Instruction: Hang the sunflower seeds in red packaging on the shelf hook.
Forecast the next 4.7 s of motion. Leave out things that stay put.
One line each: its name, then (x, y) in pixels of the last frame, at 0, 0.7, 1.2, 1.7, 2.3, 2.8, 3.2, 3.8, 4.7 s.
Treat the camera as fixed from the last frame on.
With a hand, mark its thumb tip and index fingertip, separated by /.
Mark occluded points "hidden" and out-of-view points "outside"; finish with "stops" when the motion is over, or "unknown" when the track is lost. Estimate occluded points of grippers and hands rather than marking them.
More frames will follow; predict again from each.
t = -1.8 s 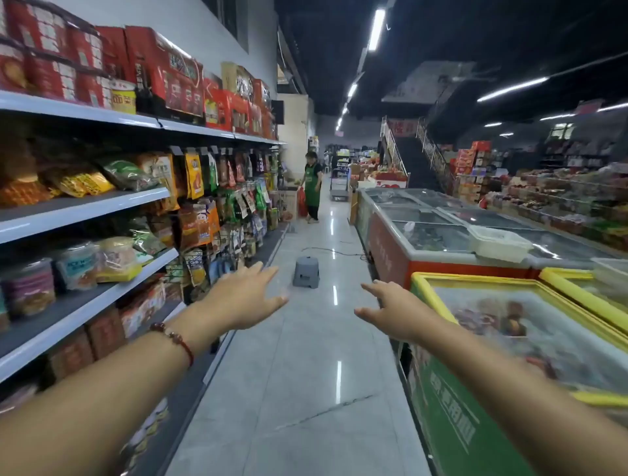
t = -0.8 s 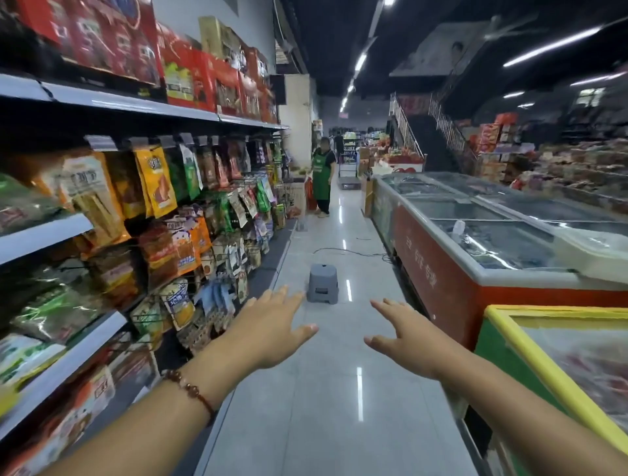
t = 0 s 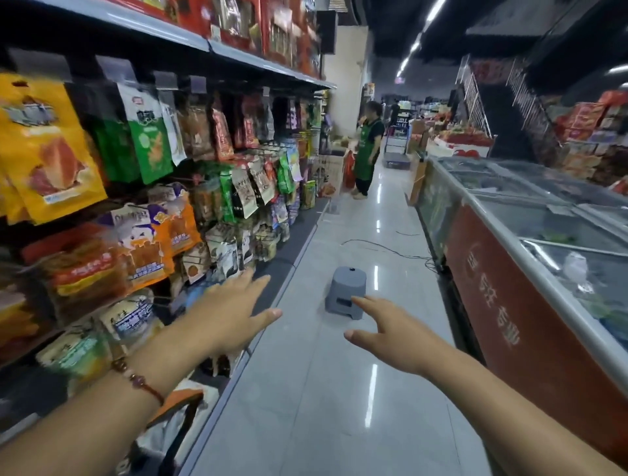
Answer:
white sunflower seed bag with roof pattern: (244, 192) (244, 192) (244, 192) (244, 192) (244, 192) (244, 192) (244, 192) (249, 192) (277, 195)
left hand: (283, 307)/(270, 266) (343, 205)/(337, 193) (323, 181)/(314, 173) (315, 167)/(308, 161) (278, 171)/(265, 165) (264, 176)/(249, 173) (249, 170)/(236, 162) (244, 170)/(246, 169) (274, 173)/(275, 176)
right hand: (345, 327)/(352, 291) (371, 214)/(376, 205) (347, 182)/(349, 177) (327, 166)/(328, 162) (285, 167)/(276, 162) (272, 163)/(260, 155) (256, 166)/(244, 153) (252, 166)/(250, 167) (276, 169)/(275, 171)

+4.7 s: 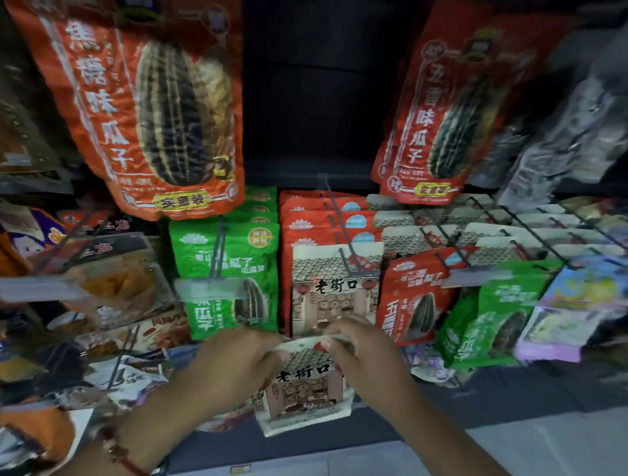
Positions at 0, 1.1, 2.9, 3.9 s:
white sunflower seed bag with roof pattern: (304, 387) (406, 348) hidden hidden
small red sunflower seed bag: (416, 298) (404, 292) hidden hidden
left hand: (290, 349)/(263, 364) (427, 308)/(425, 327) unknown
right hand: (324, 337)/(322, 336) (464, 261)/(448, 234) unknown

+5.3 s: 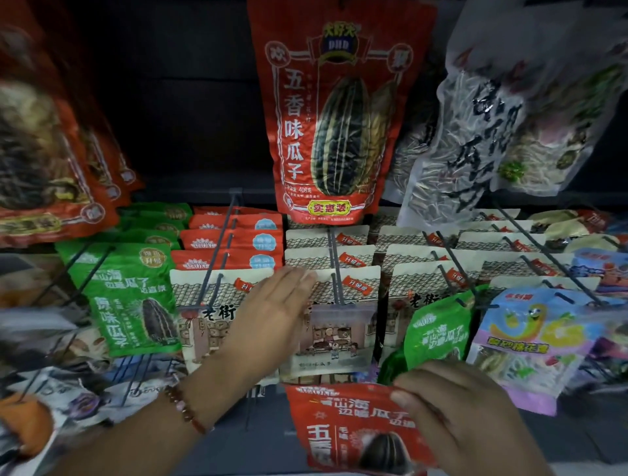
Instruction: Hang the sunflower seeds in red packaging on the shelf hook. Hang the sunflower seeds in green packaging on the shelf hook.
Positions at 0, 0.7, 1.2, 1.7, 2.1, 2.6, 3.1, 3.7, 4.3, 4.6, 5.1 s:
small red sunflower seed bag: hidden (223, 414) (131, 398) (138, 348) (141, 363) (149, 333) (142, 329) (122, 327) stops
white sunflower seed bag with roof pattern: (216, 322) (216, 322) (216, 322) (216, 322) (216, 322) (216, 322) (216, 322) (216, 322) (222, 332) (216, 342) (215, 393)

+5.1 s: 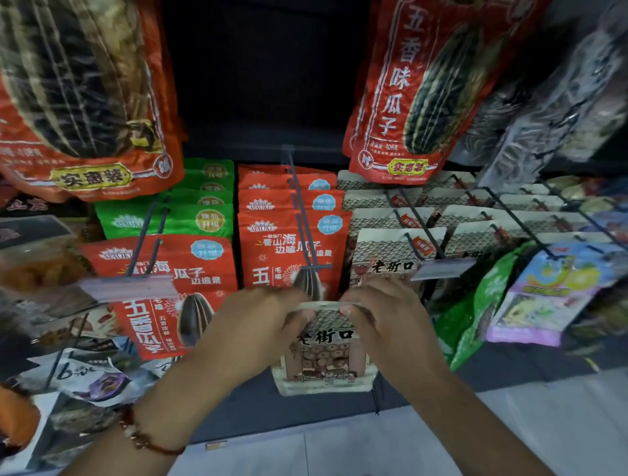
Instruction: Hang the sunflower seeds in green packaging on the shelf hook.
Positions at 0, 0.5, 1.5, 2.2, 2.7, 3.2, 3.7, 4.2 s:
white sunflower seed bag with roof pattern: (324, 350) (416, 366) (523, 370) (491, 369) (478, 352) hidden hidden hidden
green sunflower seed bag: (476, 309) (476, 309) (454, 284) (441, 311) (497, 324) hidden hidden hidden
left hand: (313, 311)/(303, 310) (433, 323)/(408, 333) (547, 330)/(524, 348) (523, 325)/(487, 338) (503, 309)/(475, 328) unknown
right hand: (348, 303)/(343, 304) (482, 321)/(468, 318) (519, 258)/(512, 241) (509, 286)/(511, 289) (574, 295)/(578, 297) unknown

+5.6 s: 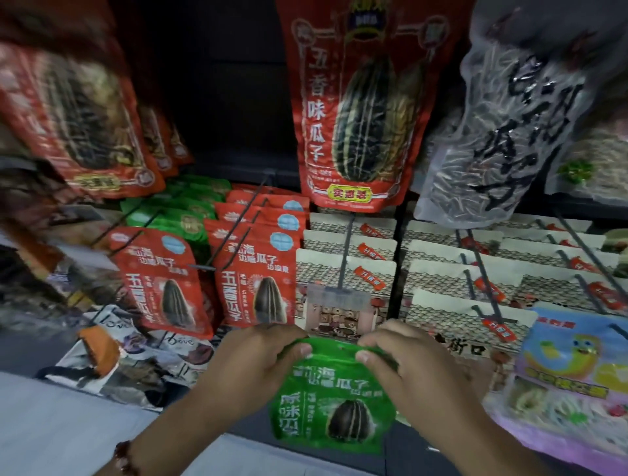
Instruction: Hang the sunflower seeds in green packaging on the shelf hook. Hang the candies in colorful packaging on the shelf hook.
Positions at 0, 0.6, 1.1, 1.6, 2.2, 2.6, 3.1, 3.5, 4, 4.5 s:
green sunflower seed bag: (332, 398) (254, 343) (266, 335) (276, 313) (280, 307) (252, 313) (252, 313) (252, 313) (252, 313) hidden
blue and purple marshmallow candy bag: (569, 385) (569, 385) (569, 385) (569, 385) (569, 385) (569, 385) (569, 385) (569, 385) (567, 395) outside
left hand: (311, 348)/(304, 351) (189, 279)/(190, 289) (199, 262)/(193, 275) (212, 246)/(217, 247) (203, 316)/(215, 278) (285, 384)/(306, 337) (514, 419)/(517, 365) (591, 378)/(579, 320) (569, 354)/(579, 315) outside
right hand: (355, 349)/(350, 346) (225, 284)/(229, 283) (235, 269)/(237, 270) (248, 246)/(251, 251) (233, 311)/(247, 278) (322, 363)/(332, 321) (589, 430)/(596, 383) outside outside outside

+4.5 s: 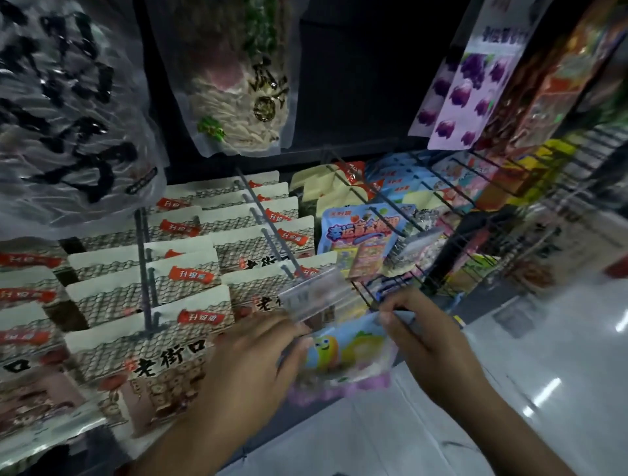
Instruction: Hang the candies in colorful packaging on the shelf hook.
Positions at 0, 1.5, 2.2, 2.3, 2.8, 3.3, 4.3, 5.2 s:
blue and purple marshmallow candy bag: (343, 358) (515, 271) (488, 231) (483, 227) (469, 212) stops
cream sunflower seed bag with clear window: (417, 236) (417, 236) (417, 236) (417, 236) (417, 236) (417, 236) (423, 244) (455, 292)
left hand: (310, 339)/(308, 340) (552, 229)/(542, 238) (510, 189)/(500, 194) (502, 186)/(490, 187) (493, 236)/(489, 201) (454, 250)/(437, 223) (428, 223)/(429, 214) (475, 254)/(467, 259)
right hand: (381, 313)/(383, 324) (568, 227)/(572, 228) (527, 188)/(522, 192) (521, 182)/(516, 185) (537, 185)/(534, 162) (519, 232)/(508, 197) (461, 209)/(457, 207) (497, 251)/(493, 252)

